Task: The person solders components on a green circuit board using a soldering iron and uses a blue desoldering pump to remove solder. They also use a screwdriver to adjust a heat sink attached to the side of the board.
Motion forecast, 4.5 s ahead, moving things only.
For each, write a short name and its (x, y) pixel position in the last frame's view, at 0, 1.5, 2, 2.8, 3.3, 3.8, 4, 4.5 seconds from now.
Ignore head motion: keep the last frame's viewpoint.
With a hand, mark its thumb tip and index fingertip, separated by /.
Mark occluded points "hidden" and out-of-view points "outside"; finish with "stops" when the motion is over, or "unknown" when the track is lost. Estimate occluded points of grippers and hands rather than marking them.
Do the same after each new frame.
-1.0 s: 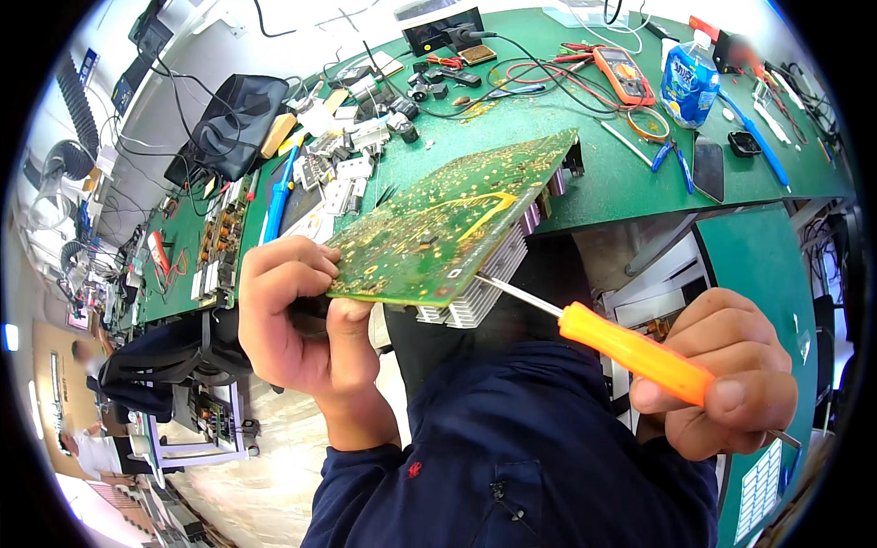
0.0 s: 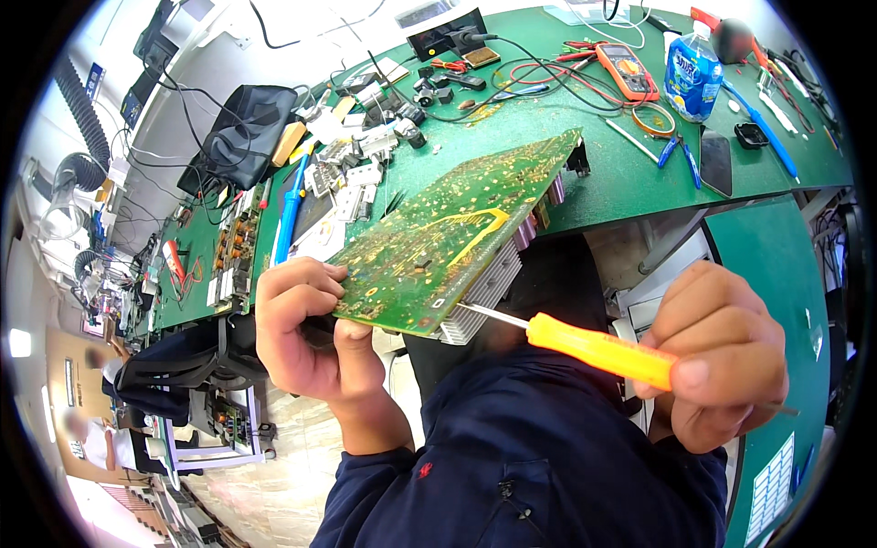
green circuit board with heat sink: (452, 236) (410, 223) (417, 229) (376, 195) (377, 138) (395, 133) (389, 138) (356, 146)
orange-handled screwdriver: (603, 351) (555, 334) (571, 332) (541, 76) outside outside outside outside
left hand: (367, 316)/(321, 294) (323, 283)/(303, 278) (337, 292)/(312, 283) (314, 221)/(300, 226) (375, 149)/(307, 158) (454, 162)/(327, 148) (454, 155)/(330, 150) (311, 172)/(299, 153)
right hand: (708, 433)/(673, 373) (734, 441)/(574, 351) (757, 436)/(598, 349) unknown

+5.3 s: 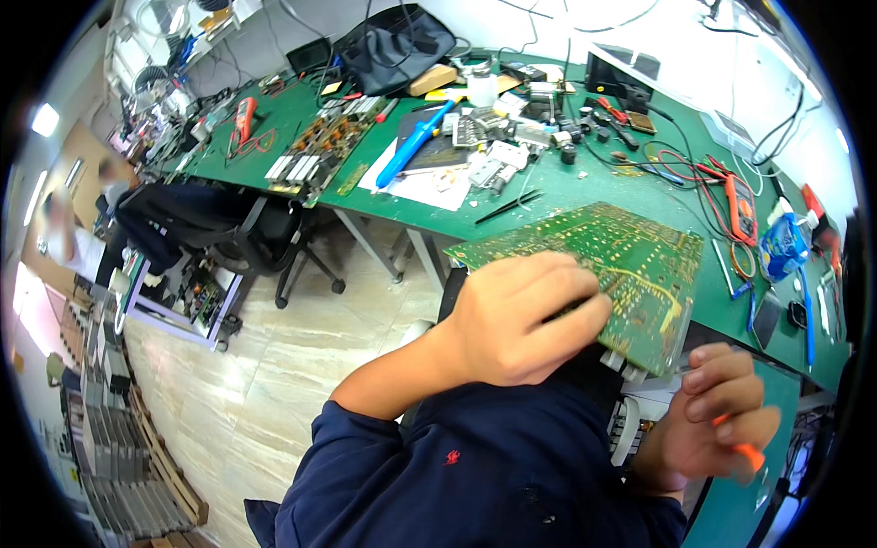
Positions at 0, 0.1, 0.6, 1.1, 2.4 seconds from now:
green circuit board with heat sink: (610, 267) (586, 287) (614, 296) (648, 294) (649, 266)
orange-handled screwdriver: (726, 433) (673, 442) (700, 438) (742, 418) (740, 369)
left hand: (576, 322)/(603, 299) (562, 344)/(578, 332) (595, 358)/(607, 330) (597, 324)/(624, 295) (578, 272)/(580, 243)
right hand: (746, 486)/(719, 430) (688, 504)/(676, 444) (715, 481)/(699, 421) (763, 467)/(733, 389) (757, 380)/(743, 344)

